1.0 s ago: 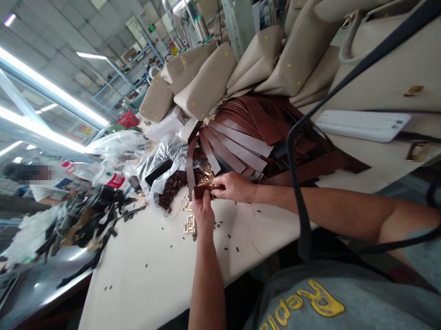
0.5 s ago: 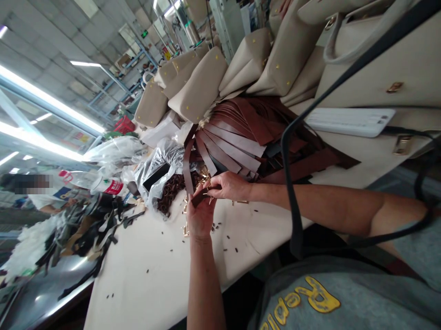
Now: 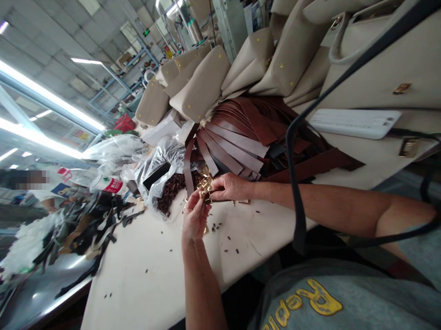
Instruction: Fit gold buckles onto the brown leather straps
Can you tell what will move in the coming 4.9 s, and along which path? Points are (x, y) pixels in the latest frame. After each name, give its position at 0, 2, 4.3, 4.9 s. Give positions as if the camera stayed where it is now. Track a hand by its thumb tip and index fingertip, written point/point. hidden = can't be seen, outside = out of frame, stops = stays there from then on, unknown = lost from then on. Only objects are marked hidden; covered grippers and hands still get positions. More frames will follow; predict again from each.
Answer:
brown leather strap: (207, 195) (201, 192) (194, 190) (197, 191)
left hand: (204, 199)/(201, 192) (206, 193)/(204, 190) (193, 194)/(195, 195) (199, 195)/(197, 193)
right hand: (210, 198)/(218, 197) (196, 197)/(201, 196) (204, 195)/(210, 193) (206, 198)/(210, 198)

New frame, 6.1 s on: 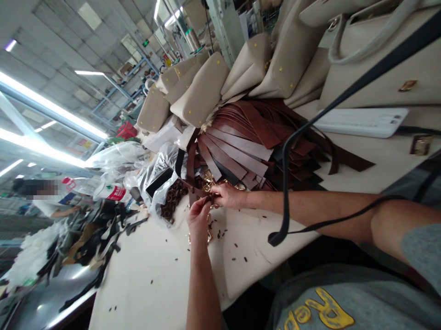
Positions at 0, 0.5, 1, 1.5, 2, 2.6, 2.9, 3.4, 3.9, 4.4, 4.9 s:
brown leather strap: (201, 194) (199, 189) (186, 200) (189, 197) (191, 196) (189, 202) (192, 204) (196, 206) (189, 193) (189, 192) (187, 195)
left hand: (210, 202)/(206, 200) (206, 201)/(206, 200) (193, 199)/(197, 195) (200, 199)/(204, 192) (207, 198)/(209, 191) (210, 200)/(208, 190) (209, 200)/(205, 195) (215, 202)/(209, 196) (212, 200)/(208, 202) (204, 200)/(200, 203) (204, 200)/(201, 202)

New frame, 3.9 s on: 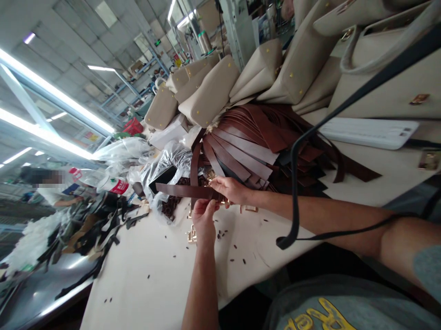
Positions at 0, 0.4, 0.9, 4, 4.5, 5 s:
brown leather strap: (195, 163) (195, 163) (195, 163) (195, 163) (175, 193) (154, 136)
right hand: (210, 185)/(209, 189) (210, 196)/(213, 199) (210, 200)/(213, 201) (211, 174)/(204, 171) (187, 177)/(189, 180) (182, 148)/(182, 147)

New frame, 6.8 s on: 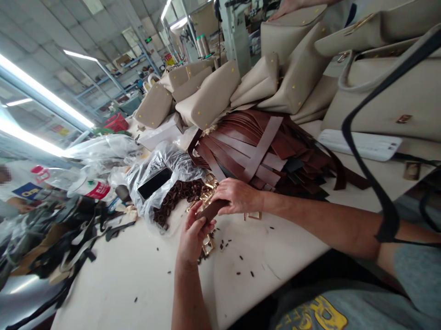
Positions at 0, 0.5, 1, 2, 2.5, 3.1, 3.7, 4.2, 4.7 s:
brown leather strap: (256, 160) (259, 159) (265, 163) (272, 163) (270, 165) (274, 159) stops
left hand: (206, 216)/(202, 203) (208, 217)/(199, 200) (214, 214)/(214, 210) (205, 211)/(210, 212) (195, 212)/(197, 214) outside/(205, 316) (161, 215)/(158, 217) (162, 218)/(159, 217) (165, 213)/(165, 216)
right hand: (217, 214)/(211, 203) (216, 217)/(209, 206) (217, 211)/(217, 210) (216, 211)/(214, 204) (216, 214)/(216, 211) stops

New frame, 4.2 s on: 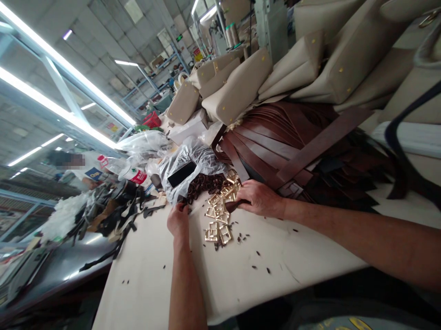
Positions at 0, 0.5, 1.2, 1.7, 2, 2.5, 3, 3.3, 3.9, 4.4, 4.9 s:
brown leather strap: (305, 156) (306, 156) (306, 157) (308, 155) (307, 155) (308, 158) (310, 155) (306, 163) (313, 156) stops
small brown leather loop: (186, 206) (188, 203) (220, 197) (221, 197) (224, 198) hidden hidden hidden hidden hidden hidden
left hand: (186, 206)/(184, 205) (189, 202)/(190, 204) (227, 196)/(223, 200) (226, 197)/(225, 200) (227, 200)/(227, 198) (235, 202)/(233, 198) (232, 203)/(233, 205) (224, 203)/(224, 202) (205, 217)/(204, 219) (189, 213)/(191, 212) (194, 205)/(192, 203)
right hand: (239, 204)/(238, 204) (238, 204)/(237, 203) (236, 198)/(236, 198) (236, 196)/(236, 196) (237, 198)/(237, 198) (236, 201)/(236, 200) (232, 211)/(230, 198) (235, 205)/(231, 195) (239, 196)/(239, 197) stops

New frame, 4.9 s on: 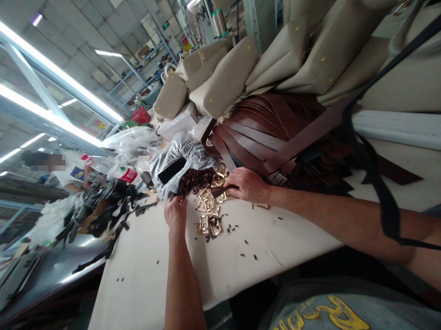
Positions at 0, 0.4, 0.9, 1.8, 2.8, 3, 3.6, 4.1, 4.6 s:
brown leather strap: (296, 147) (294, 145) (294, 148) (288, 152) (299, 153) (300, 153) (296, 156) (300, 159) (302, 184)
gold buckle: hidden hidden (208, 194) (205, 193) (221, 192) (219, 190) (214, 190) (213, 190) (215, 194)
left hand: (185, 200)/(184, 198) (206, 192)/(205, 190) (208, 193)/(205, 194) (202, 192)/(201, 192) (215, 192)/(217, 190) (217, 189)/(219, 190) (218, 192)/(213, 189) (213, 190)/(212, 192) (213, 194)/(210, 194)
right hand: (228, 189)/(227, 189) (228, 189)/(226, 188) (229, 189)/(227, 188) (225, 196)/(224, 196) (225, 191)/(222, 189) (225, 191)/(220, 186) (223, 193)/(211, 188) (223, 198)/(211, 191) (230, 190)/(230, 193)

